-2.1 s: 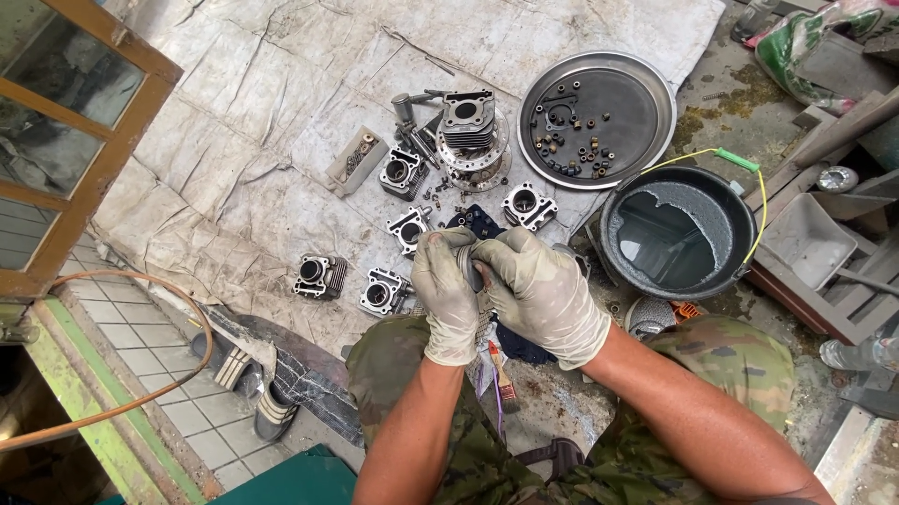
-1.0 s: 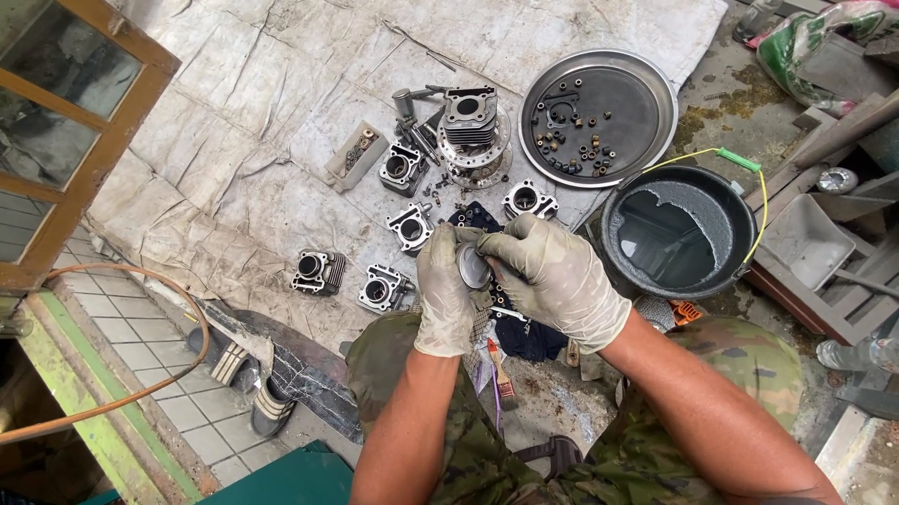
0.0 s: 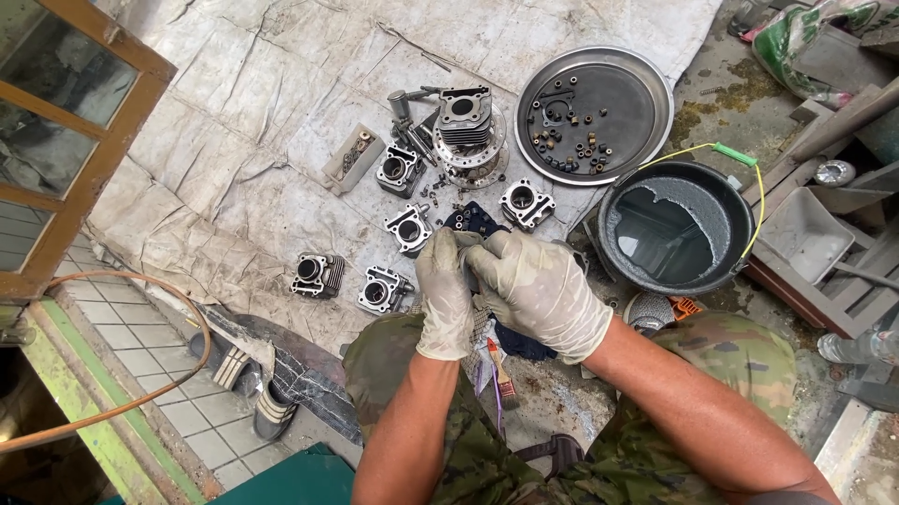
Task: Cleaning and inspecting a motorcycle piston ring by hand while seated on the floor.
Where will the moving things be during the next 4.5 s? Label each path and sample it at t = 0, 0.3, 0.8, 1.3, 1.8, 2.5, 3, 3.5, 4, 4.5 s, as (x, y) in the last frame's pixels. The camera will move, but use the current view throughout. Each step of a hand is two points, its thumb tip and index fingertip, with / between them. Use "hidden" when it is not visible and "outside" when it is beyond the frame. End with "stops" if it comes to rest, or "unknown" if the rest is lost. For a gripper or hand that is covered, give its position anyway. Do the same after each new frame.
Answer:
left hand: (448, 225)/(472, 239) (450, 226)/(474, 242) (438, 235)/(463, 242) (434, 242)/(458, 243) (441, 228)/(473, 243) (449, 229)/(477, 243) (456, 232)/(477, 248) (463, 236)/(482, 256) stops
right hand: (487, 266)/(467, 250) (496, 268)/(471, 250) (483, 261)/(477, 257) (477, 266)/(473, 260) (496, 260)/(484, 260) (497, 258)/(497, 261) (491, 265)/(479, 260) (503, 266)/(478, 249) (512, 279)/(471, 257) (513, 273)/(475, 251)

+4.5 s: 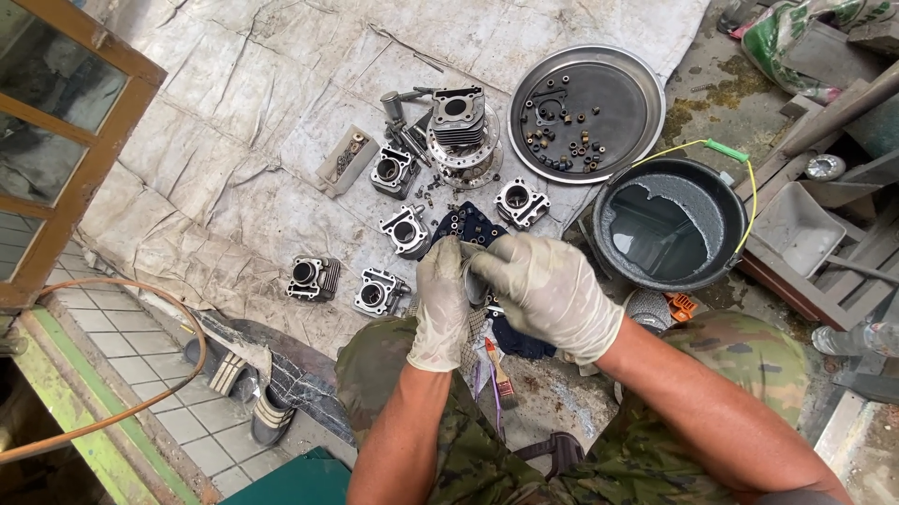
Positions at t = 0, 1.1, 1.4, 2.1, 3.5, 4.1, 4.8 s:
silver motorcycle piston: (472, 278) (465, 272) (464, 272) (503, 404) (486, 292) (485, 284) (481, 286)
small gray sandpaper piece: hidden hidden (520, 269) (619, 250) hidden hidden hidden
left hand: (458, 237)/(474, 257) (439, 238)/(465, 247) (437, 234)/(471, 244) (483, 325)/(534, 375) (455, 249)/(494, 267) (461, 242)/(501, 263) (451, 245)/(483, 258)
right hand: (507, 273)/(469, 252) (490, 273)/(471, 255) (491, 268)/(484, 266) (585, 254)/(586, 238) (520, 299)/(492, 288) (508, 307)/(487, 310) (507, 310)/(489, 281)

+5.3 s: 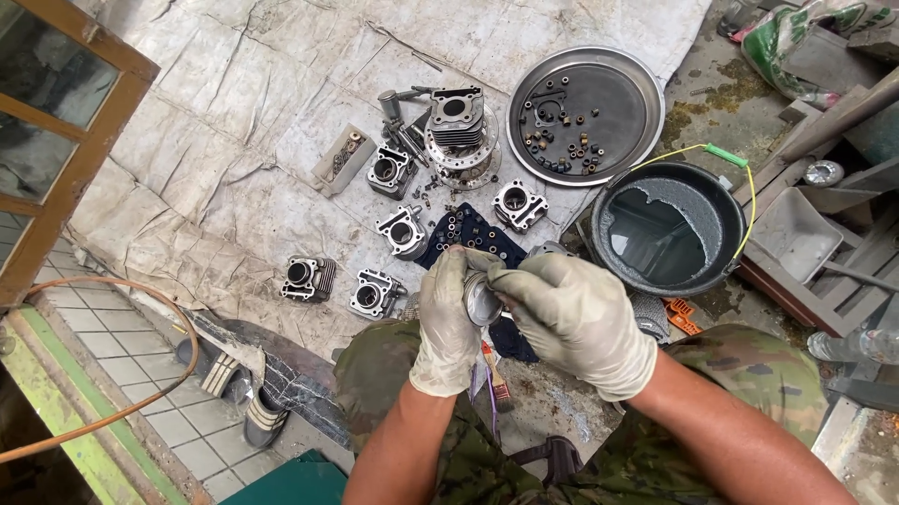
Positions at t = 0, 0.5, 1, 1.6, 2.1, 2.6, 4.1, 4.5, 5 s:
silver motorcycle piston: (480, 299) (483, 292) (480, 289) (481, 287) (482, 289) (481, 288) (477, 284) (476, 298) (482, 324)
small gray sandpaper piece: (503, 296) hidden hidden hidden hidden hidden hidden (578, 244) (560, 258)
left hand: (450, 244)/(486, 263) (451, 247)/(486, 261) (449, 248)/(485, 264) (448, 251)/(477, 265) (449, 252)/(481, 265) (447, 250)/(478, 267) (436, 259)/(464, 272) (457, 240)/(485, 262) (461, 259)/(496, 287)
right hand: (508, 292)/(504, 283) (508, 286)/(493, 270) (514, 300)/(485, 281) (512, 279)/(493, 268) (514, 275)/(490, 264) (515, 285)/(488, 267) (507, 295)/(481, 277) (542, 237)/(539, 226) (548, 251)/(533, 231)

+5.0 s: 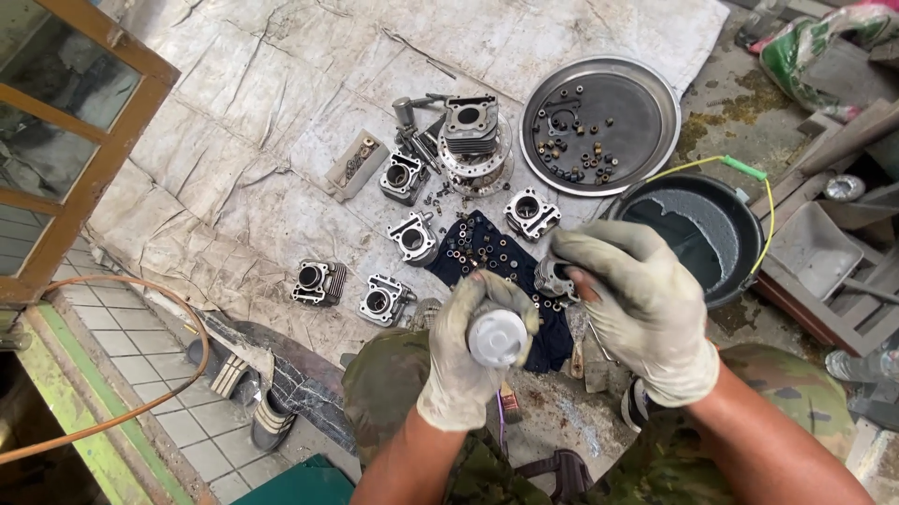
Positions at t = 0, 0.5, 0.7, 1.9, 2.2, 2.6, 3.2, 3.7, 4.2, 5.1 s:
silver motorcycle piston: (497, 337) (501, 451) (467, 359) (494, 301) (488, 295) (500, 299) (517, 305) (504, 284) (514, 303) (452, 277)
small gray sandpaper piece: (579, 274) (574, 300) (542, 322) (514, 285) (519, 280) (525, 273) (534, 265) (526, 253) (542, 261) (458, 263)
left hand: (477, 271)/(512, 300) (485, 392)/(525, 426) (431, 311)/(479, 332) (456, 254)/(489, 268) (478, 248)/(493, 265) (453, 245)/(485, 250) (514, 259)/(528, 247) (495, 244)/(508, 246) (521, 265)/(522, 259) (433, 226)/(473, 231)
right hand: (566, 266)/(552, 245) (579, 306)/(569, 280) (558, 334)/(543, 305) (523, 294)/(511, 274) (474, 322)/(476, 244) (474, 349)/(452, 292) (520, 277)/(517, 238) (538, 254)/(532, 240) (541, 242)/(542, 230) (454, 357)/(452, 279)

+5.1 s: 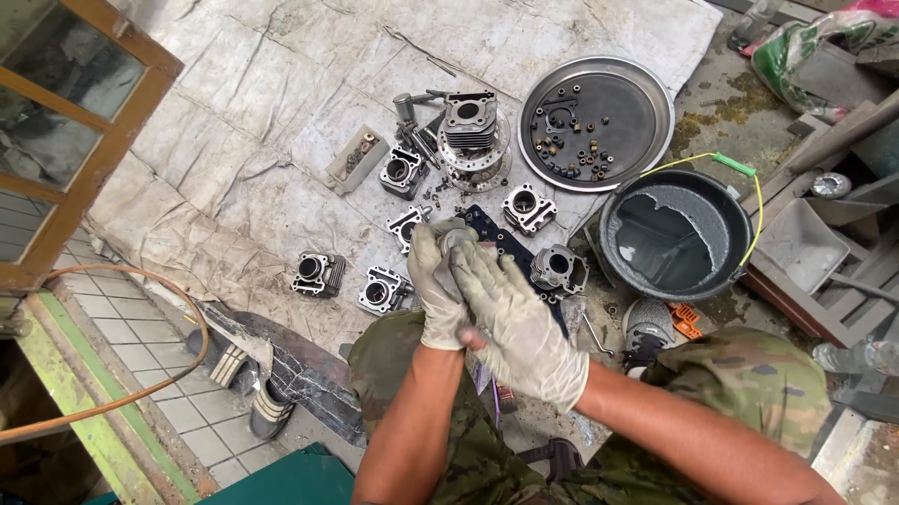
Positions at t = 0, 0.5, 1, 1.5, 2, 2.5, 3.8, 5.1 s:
silver motorcycle piston: (452, 260) (455, 258) (466, 265) (476, 272) (467, 269) (472, 271) (457, 268) (457, 268)
left hand: (434, 211)/(473, 216) (431, 227)/(458, 215) (450, 233)/(477, 227) (440, 235)/(471, 234) (427, 236)/(460, 239) (429, 239)/(468, 242) (419, 233)/(454, 230) (439, 235)/(463, 239)
right hand: (453, 333)/(452, 262) (462, 347)/(456, 266) (473, 311)/(476, 229) (474, 307)/(479, 228) (462, 301)/(470, 226) (464, 301)/(474, 226) (458, 301)/(469, 226) (451, 320)/(457, 236)

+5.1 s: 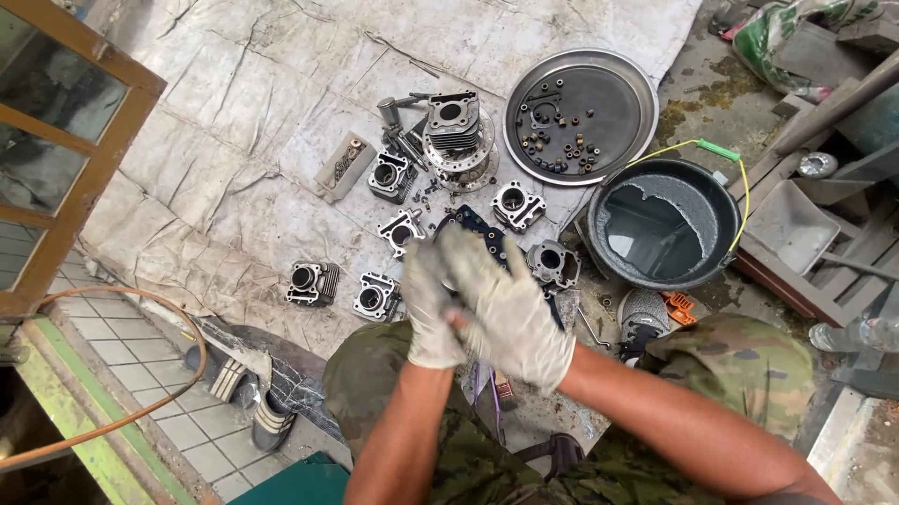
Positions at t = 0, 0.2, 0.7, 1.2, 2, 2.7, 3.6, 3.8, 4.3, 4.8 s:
silver motorcycle piston: (441, 269) (429, 264) (455, 262) (451, 269) (455, 268) (460, 266) (448, 263) (457, 272) (439, 275) (444, 270)
small gray sandpaper piece: (438, 258) (433, 259) (459, 246) (468, 262) (477, 251) (485, 242) (453, 249) (446, 251) (440, 268) (447, 262)
left hand: (421, 237)/(446, 239) (412, 233)/(436, 234) (427, 235)/(448, 238) (412, 222)/(448, 239) (425, 237)/(467, 234) (408, 232)/(460, 236) (400, 224)/(418, 221) (418, 221)/(442, 218) (403, 226)/(424, 220) (415, 220)/(432, 213)
right hand: (434, 322)/(436, 237) (427, 346)/(424, 268) (455, 282)/(452, 233) (489, 279)/(455, 251) (498, 279)/(440, 238) (492, 259)/(480, 235) (490, 276)/(464, 240) (510, 283)/(448, 229) (509, 322)/(439, 267) (523, 323)/(444, 261)

